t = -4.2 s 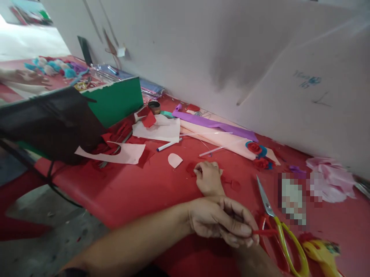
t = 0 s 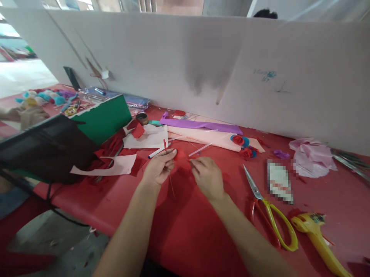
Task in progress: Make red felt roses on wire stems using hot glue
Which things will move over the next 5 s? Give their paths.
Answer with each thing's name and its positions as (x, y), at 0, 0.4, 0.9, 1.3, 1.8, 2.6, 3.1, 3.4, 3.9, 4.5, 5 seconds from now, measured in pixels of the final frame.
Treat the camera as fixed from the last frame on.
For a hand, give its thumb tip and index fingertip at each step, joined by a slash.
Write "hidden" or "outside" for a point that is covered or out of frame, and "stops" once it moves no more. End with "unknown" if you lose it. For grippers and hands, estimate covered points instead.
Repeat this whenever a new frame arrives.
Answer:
wire stem with red tip: (168, 164) (182, 179) (226, 184) (244, 175) (240, 178) (236, 175) (239, 177) (238, 176) (241, 177) (241, 177) (244, 178)
red felt petal: (181, 158) (199, 170) (244, 174) (254, 171) (248, 170) (247, 170) (249, 171) (248, 171) (252, 173) (252, 174) (255, 176)
left hand: (180, 152)/(175, 152) (198, 163)/(193, 163) (236, 167)/(235, 174) (248, 177)/(240, 177) (243, 178)/(235, 172) (240, 176)/(233, 173) (243, 178)/(237, 172) (241, 177)/(233, 173) (244, 179)/(237, 174) (245, 179)/(236, 174) (249, 180)/(238, 175)
right hand: (194, 165)/(189, 163) (208, 170)/(204, 168) (255, 169)/(255, 169) (258, 171)/(262, 172) (253, 174)/(253, 172) (250, 177)/(251, 176) (250, 177)/(254, 176) (250, 178)/(252, 178) (253, 177)/(252, 174) (250, 179)/(248, 175) (252, 179)/(248, 174)

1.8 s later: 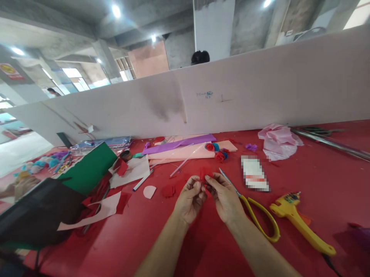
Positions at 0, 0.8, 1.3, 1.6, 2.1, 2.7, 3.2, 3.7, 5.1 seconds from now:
red felt petal: (206, 175) (204, 176) (204, 176) (204, 177) (206, 177) (207, 178) (209, 179) stops
right hand: (207, 178)/(211, 175) (203, 181)/(206, 180) (204, 181)/(207, 180) (203, 182)/(205, 181) (205, 181)/(205, 178) (204, 183)/(204, 180) (205, 182)/(204, 179) (205, 182)/(204, 176) (206, 187)/(206, 185)

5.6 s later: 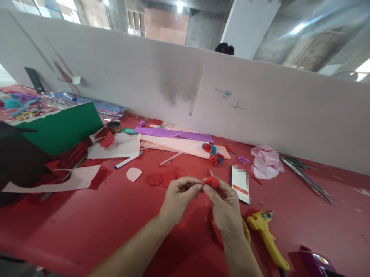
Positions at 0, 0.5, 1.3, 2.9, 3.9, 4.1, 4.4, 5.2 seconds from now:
wire stem with red tip: (202, 183) (201, 184) (189, 178) (190, 181) (186, 177) stops
red felt petal: (212, 182) (212, 185) (202, 183) hidden (189, 191) stops
yellow hot glue gun: (263, 228) (263, 228) (263, 228) (289, 215) (221, 192) stops
left hand: (202, 187)/(202, 185) (198, 187)/(202, 187) (192, 177)/(192, 175) (194, 181)/(193, 179) (191, 175)/(190, 179) (191, 175)/(189, 178) (190, 176)/(189, 179) (186, 175)/(186, 178)
right hand: (205, 186)/(206, 184) (203, 188)/(204, 183) (200, 186)/(199, 176) (267, 220)/(266, 217) (214, 199)/(208, 201) (213, 200)/(209, 201) (213, 200)/(209, 202) (215, 196)/(210, 202)

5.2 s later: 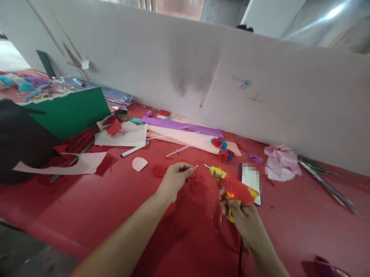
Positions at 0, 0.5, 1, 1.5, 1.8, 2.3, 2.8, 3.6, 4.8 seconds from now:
yellow hot glue gun: (236, 189) (225, 200) (221, 198) (219, 199) (219, 200) (223, 199) (221, 200) (232, 197) (227, 197)
left hand: (195, 167)/(194, 170) (192, 181)/(192, 181) (194, 185)/(191, 184) (193, 186)/(191, 185) stops
right hand: (226, 193)/(219, 198) (222, 209)/(230, 235) (216, 207)/(227, 234) (215, 209)/(224, 234) (215, 209)/(225, 233) (219, 208)/(230, 229) (216, 210)/(228, 237) (227, 206)/(236, 232) (223, 205)/(233, 232)

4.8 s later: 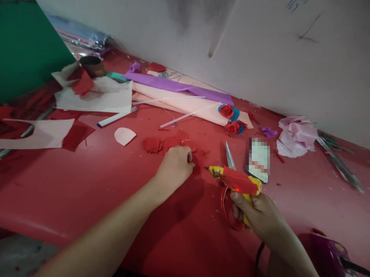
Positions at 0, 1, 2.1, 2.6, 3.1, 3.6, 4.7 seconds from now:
wire stem with red tip: (191, 153) (191, 153) (192, 153) (192, 153) (190, 154) (191, 143) (196, 135)
red felt petal: (198, 162) (198, 162) (198, 162) (198, 162) (198, 162) (198, 162) (224, 154)
yellow hot glue gun: (239, 182) (229, 184) (236, 177) (233, 184) (301, 227) (290, 227) (288, 226)
left hand: (191, 164)/(190, 165) (190, 162)/(190, 164) (189, 164)/(189, 165) (190, 164)/(190, 164) (191, 162)/(191, 164) (196, 151)/(195, 154) (198, 140)/(204, 143)
right hand: (230, 190)/(239, 218) (219, 192)/(230, 215) (225, 184)/(231, 209) (222, 192)/(231, 217) (288, 234)/(282, 240) (296, 238)/(298, 224) (233, 146)/(232, 151)

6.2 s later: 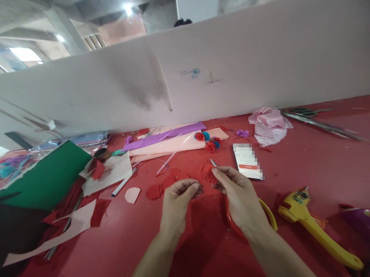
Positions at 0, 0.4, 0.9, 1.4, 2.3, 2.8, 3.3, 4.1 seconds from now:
left hand: (199, 184)/(198, 183) (202, 186)/(200, 185) (201, 186)/(199, 184) (201, 185)/(199, 184) (200, 184)/(199, 183) (201, 184)/(198, 183) (199, 184)/(197, 176) (197, 184)/(193, 173)

